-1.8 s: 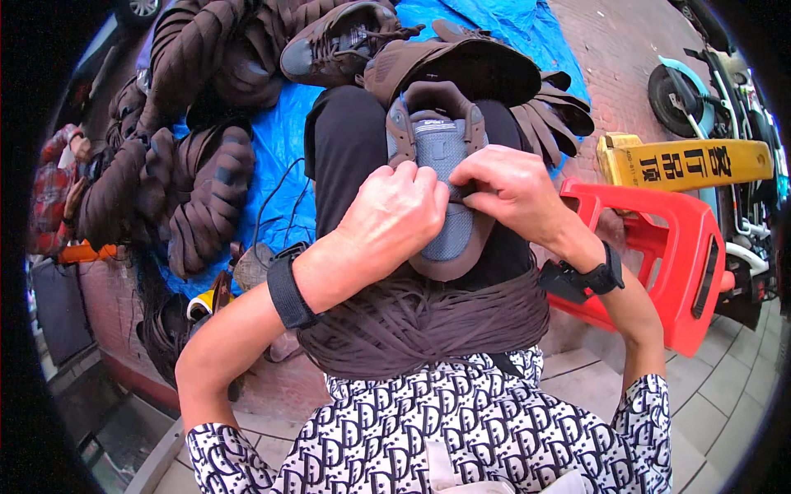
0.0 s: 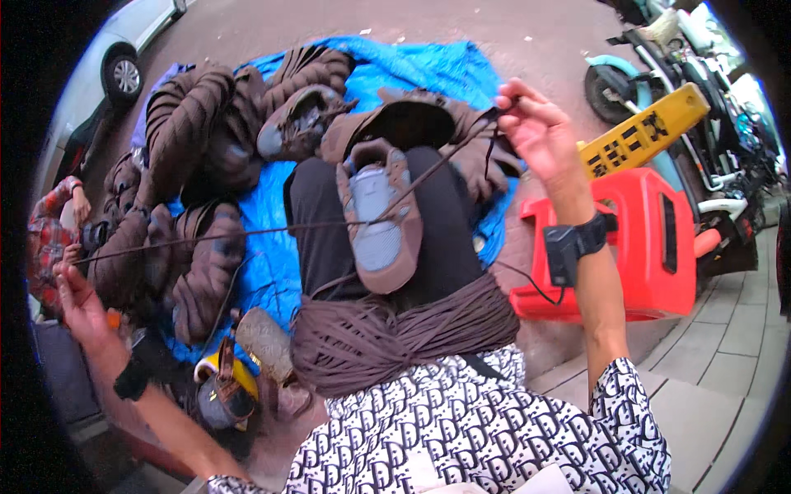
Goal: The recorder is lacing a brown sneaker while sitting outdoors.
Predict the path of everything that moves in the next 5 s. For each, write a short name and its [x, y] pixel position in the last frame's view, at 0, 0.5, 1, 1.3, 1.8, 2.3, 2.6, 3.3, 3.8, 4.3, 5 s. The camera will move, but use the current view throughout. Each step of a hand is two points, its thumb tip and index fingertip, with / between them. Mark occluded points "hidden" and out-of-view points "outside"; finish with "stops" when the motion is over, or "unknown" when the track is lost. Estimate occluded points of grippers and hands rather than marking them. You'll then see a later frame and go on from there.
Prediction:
brown and blue-grey sneaker: [381, 215] [381, 215] [381, 215] [381, 215] [381, 215] [381, 215] [381, 215] [383, 232] stops
dark brown shoelace: [371, 222] [389, 201] [444, 146] [286, 366] [360, 284] [401, 197] [382, 219] [379, 243] stops
right hand: [525, 101]/[509, 83] [673, 10]/outside unknown

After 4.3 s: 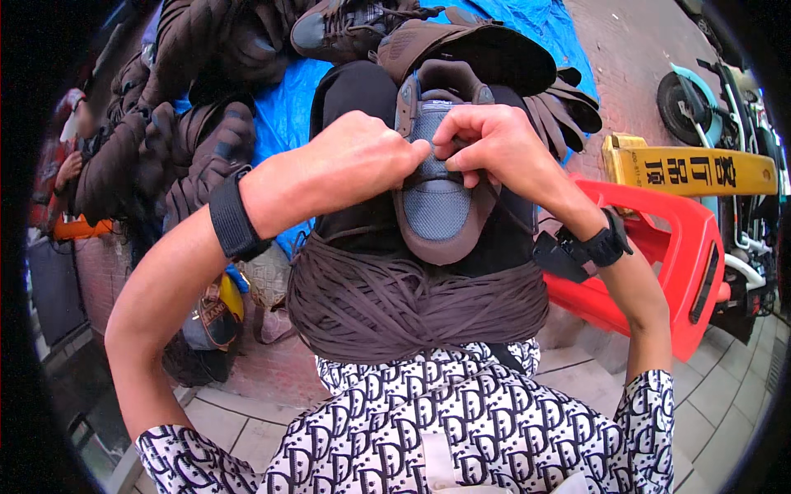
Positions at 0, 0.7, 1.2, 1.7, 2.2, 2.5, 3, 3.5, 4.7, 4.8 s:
dark brown shoelace: [435, 175] [427, 170] [434, 170] [452, 185] [450, 175] [452, 174] [464, 168] [460, 173] [451, 164] [450, 164]
left hand: [394, 176]/[404, 154] [397, 178]/[392, 162] [412, 176]/[407, 163] [435, 178]/[431, 168] [450, 152]/[441, 157] [456, 152]/[448, 151] [464, 152]/[458, 144] [460, 151]/[462, 142] [452, 136]/[460, 132] [450, 136]/[457, 132]
right hand: [451, 159]/[441, 150] [421, 167]/[410, 163] [438, 160]/[441, 151] [468, 199]/[463, 178] [471, 181]/[477, 179] [466, 179]/[484, 173] [474, 176]/[483, 176] [471, 172]/[478, 174] [478, 166]/[473, 132] [477, 165]/[473, 132]

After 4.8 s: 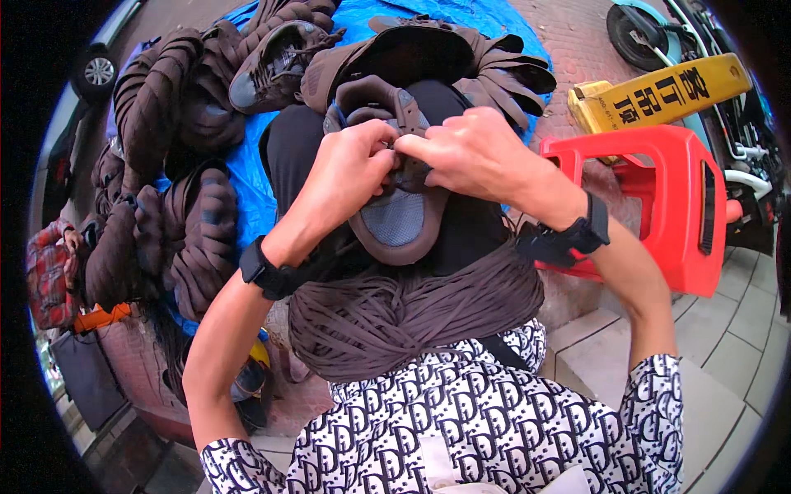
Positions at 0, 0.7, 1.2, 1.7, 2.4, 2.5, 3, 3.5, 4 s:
dark brown shoelace: [400, 180] [418, 184] [407, 188] [377, 190] [388, 176] [389, 175] [388, 163] [400, 172] [400, 171]
left hand: [391, 152]/[399, 144] [409, 179]/[405, 168] [407, 175]/[405, 168] [343, 172]/[348, 175] [377, 170]/[382, 160] [383, 169]/[385, 163] [392, 159]/[399, 155] [398, 162]/[400, 165] [400, 154]/[407, 167]
right hand: [431, 172]/[412, 140] [434, 172]/[444, 169] [432, 172]/[443, 170] [412, 192]/[409, 161] [391, 163]/[395, 154] [392, 160]/[394, 151] [373, 140]/[379, 135] [385, 151]/[383, 138] [383, 145]/[384, 133]

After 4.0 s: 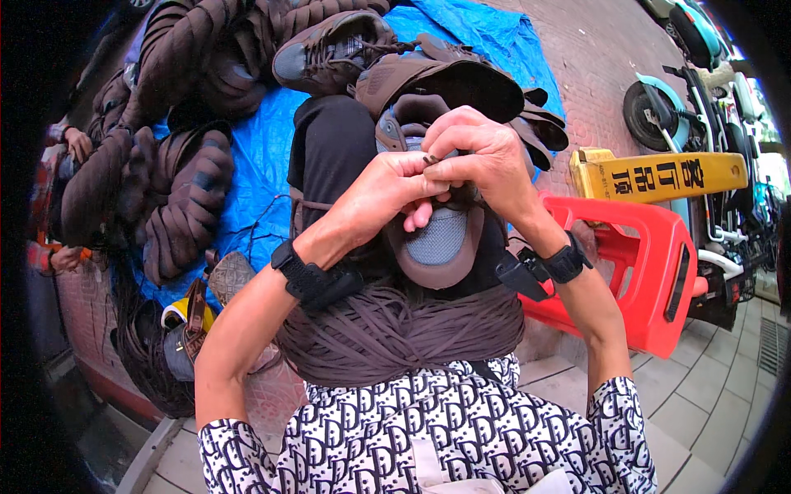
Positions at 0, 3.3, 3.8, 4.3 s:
dark brown shoelace: [442, 198] hidden [433, 197] [415, 197]
left hand: [446, 182]/[447, 195] [433, 136]/[435, 121] [250, 84]/[308, 97] [166, 175]/[173, 195]

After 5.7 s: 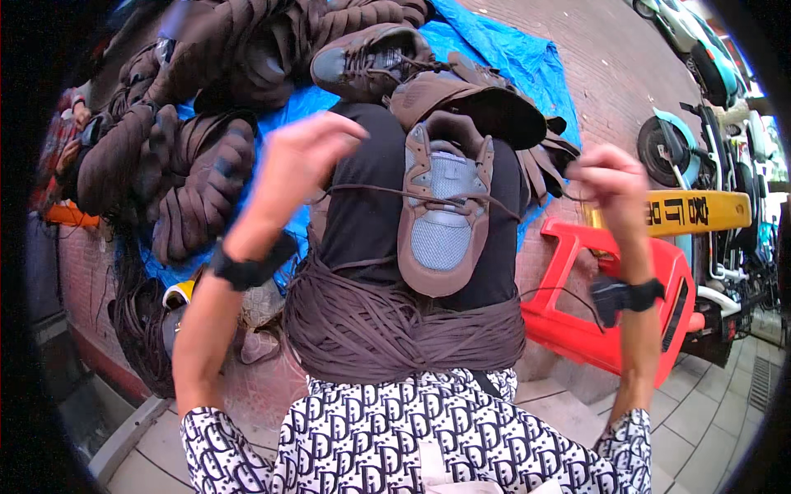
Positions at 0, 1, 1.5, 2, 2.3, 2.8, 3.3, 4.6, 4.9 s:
brown and blue-grey sneaker: [445, 201] [438, 207] [441, 208] [425, 201] [419, 201] [426, 205] [430, 206] [429, 218] [439, 212]
dark brown shoelace: [444, 201] [430, 204] [442, 213] [431, 205] [431, 205] [443, 205] [447, 211] [422, 220] [451, 189]
left hand: [334, 138]/[344, 132] [404, 193]/[408, 184] [410, 203]/[426, 183] [407, 196]/[389, 194] [394, 188]/[392, 178] [443, 181]/[439, 177] [456, 186]/[459, 182] [407, 219]/[413, 224] [280, 164]/[294, 135]
right hand: [599, 177]/[593, 172] [456, 196]/[451, 198] [461, 200]/[455, 199] [472, 215]/[466, 192] [483, 218]/[486, 210] [466, 207]/[471, 199] [468, 206]/[472, 203] [411, 234]/[394, 219] [529, 156]/[523, 161]

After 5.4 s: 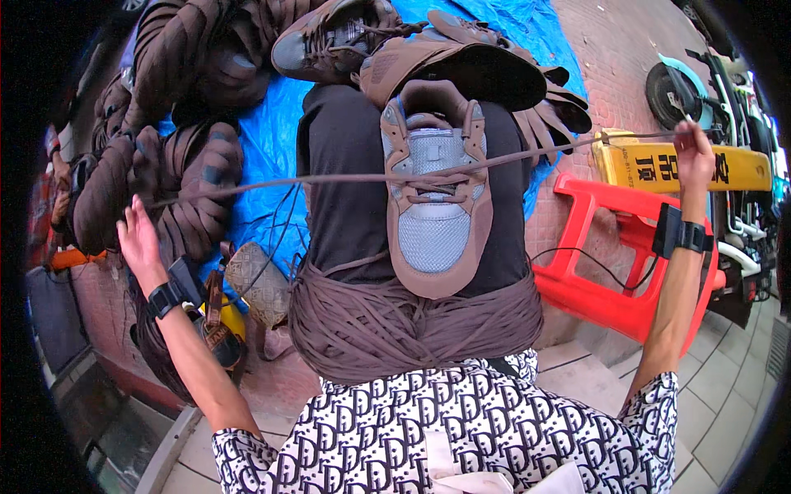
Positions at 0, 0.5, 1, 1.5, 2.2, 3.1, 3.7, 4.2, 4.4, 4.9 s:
dark brown shoelace: [431, 179] [428, 177] [434, 181] [436, 171] [432, 164] [438, 173] [422, 161] [429, 168] [430, 170] [436, 190]
left hand: [124, 221]/[129, 210] [89, 222]/[92, 221] [195, 142]/[205, 140] [400, 178]/[415, 162] [404, 169]/[407, 159] [394, 184]/[414, 164] [391, 191]/[395, 178] [174, 146]/[198, 137] [134, 180]/[142, 162] [150, 201]/[152, 194]
right hand: [700, 129]/[691, 122] [728, 114]/[719, 113] [635, 103]/[625, 100] [459, 159]/[450, 147] [440, 156]/[434, 140] [459, 153]/[448, 140] [439, 147]/[434, 136] [558, 123]/[546, 111] [648, 104]/[642, 98] [680, 136]/[676, 132]

